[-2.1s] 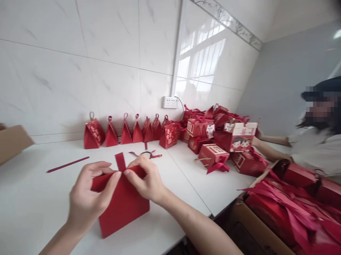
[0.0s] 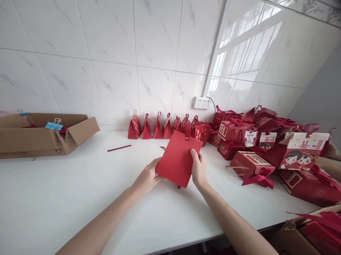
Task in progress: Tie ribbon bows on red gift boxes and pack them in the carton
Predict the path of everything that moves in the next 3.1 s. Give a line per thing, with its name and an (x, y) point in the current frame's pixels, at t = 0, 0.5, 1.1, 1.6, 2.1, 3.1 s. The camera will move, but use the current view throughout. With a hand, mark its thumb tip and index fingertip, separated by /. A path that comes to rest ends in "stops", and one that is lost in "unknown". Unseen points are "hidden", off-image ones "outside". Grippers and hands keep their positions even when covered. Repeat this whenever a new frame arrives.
plain red triangular gift box: (178, 159) (171, 170) (170, 173) stops
left hand: (165, 173)/(168, 159) (165, 169)/(159, 152) (164, 168)/(159, 148) (165, 171)/(166, 153) (165, 169)/(165, 152) (167, 161)/(171, 150)
right hand: (191, 148)/(188, 153) (180, 159)/(182, 145) (180, 161)/(174, 153) (174, 164)/(168, 154) (170, 165)/(169, 151) (178, 155)/(179, 153)

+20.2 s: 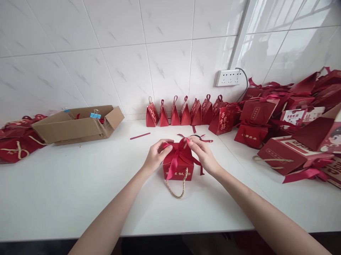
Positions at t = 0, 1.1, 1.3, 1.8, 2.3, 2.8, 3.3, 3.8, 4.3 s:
left hand: (172, 145)/(172, 145) (167, 147)/(160, 154) (167, 147)/(160, 154) (167, 146)/(160, 156) (170, 145)/(164, 138) (179, 155)/(173, 148) (179, 153)/(169, 149) (177, 147)/(169, 148) (164, 143)/(163, 148)
right hand: (188, 142)/(188, 151) (184, 148)/(196, 157) (185, 149)/(195, 156) (188, 148)/(200, 154) (191, 152)/(202, 161) (189, 164)/(199, 167) (189, 165)/(201, 168) (195, 137)/(193, 151) (185, 170)/(182, 135)

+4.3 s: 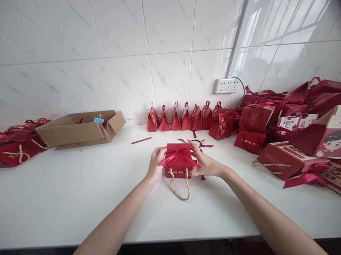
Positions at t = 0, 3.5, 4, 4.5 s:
red gift box with ribbon bow and rope handle: (178, 161) outside outside hidden
right hand: (187, 175)/(184, 140) outside outside (336, 121)/(340, 118)

